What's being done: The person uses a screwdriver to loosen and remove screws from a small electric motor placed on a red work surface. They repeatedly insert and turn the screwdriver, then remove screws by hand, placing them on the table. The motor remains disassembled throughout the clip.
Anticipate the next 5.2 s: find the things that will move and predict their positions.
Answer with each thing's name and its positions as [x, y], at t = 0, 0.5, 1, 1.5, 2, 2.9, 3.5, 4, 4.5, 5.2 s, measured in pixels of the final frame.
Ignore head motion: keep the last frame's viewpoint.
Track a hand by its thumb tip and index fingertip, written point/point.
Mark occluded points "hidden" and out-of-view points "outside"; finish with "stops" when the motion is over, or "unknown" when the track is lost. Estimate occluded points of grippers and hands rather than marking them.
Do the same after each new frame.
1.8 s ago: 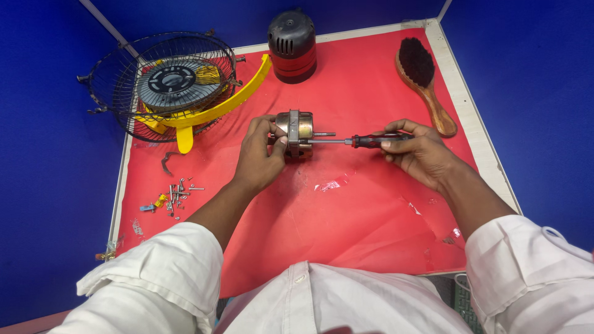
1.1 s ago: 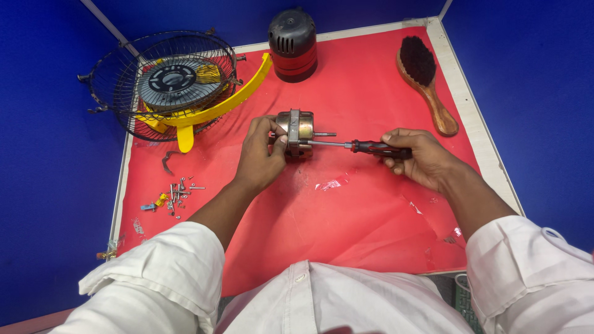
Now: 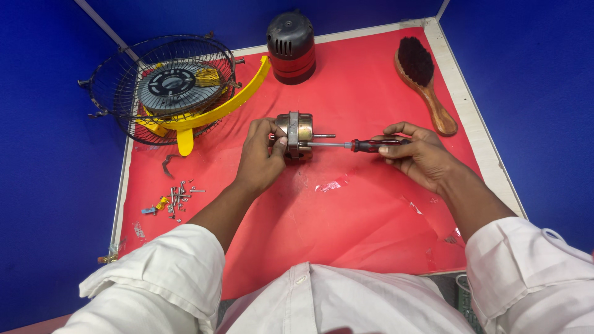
right hand: [388, 148]/[389, 136] [383, 156]/[382, 143] [387, 147]/[385, 140] [383, 139]/[375, 148] [386, 132]/[378, 139] [384, 149]/[384, 139] [387, 131]/[378, 147] [385, 131]/[378, 141] [382, 119]/[372, 133] [382, 135]/[376, 137]

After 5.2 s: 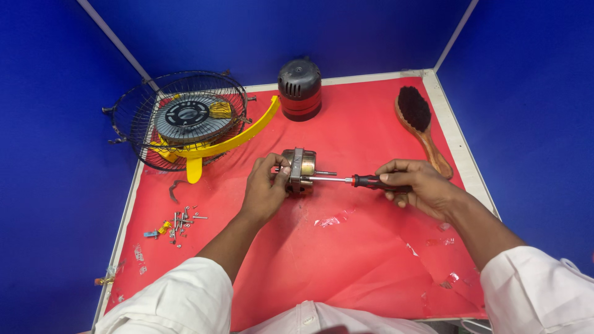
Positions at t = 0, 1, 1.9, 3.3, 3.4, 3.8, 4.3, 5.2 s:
right hand: [384, 176]/[378, 178] [387, 176]/[383, 183] [390, 171]/[376, 186] [385, 171]/[377, 181] [388, 178]/[388, 178] [385, 176]/[381, 184] [391, 175]/[386, 181] [386, 175]/[382, 190]

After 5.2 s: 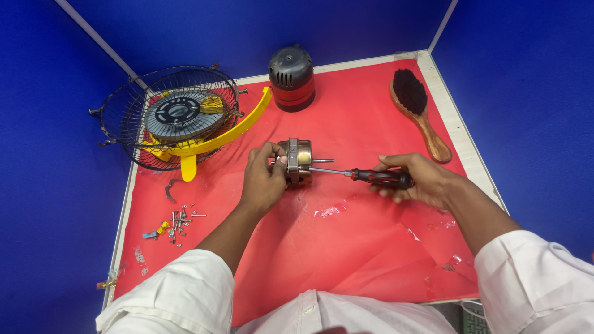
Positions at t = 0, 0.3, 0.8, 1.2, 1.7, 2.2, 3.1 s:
screwdriver with black and red handle: [359, 174] [359, 167] [360, 168] [360, 165] [361, 168] [368, 166] [376, 159]
right hand: [383, 160]/[379, 176] [379, 176]/[377, 162] [383, 175]/[379, 163] [382, 171]/[382, 162] [384, 177]/[382, 164] [393, 171]/[395, 157] [377, 173]/[383, 161]

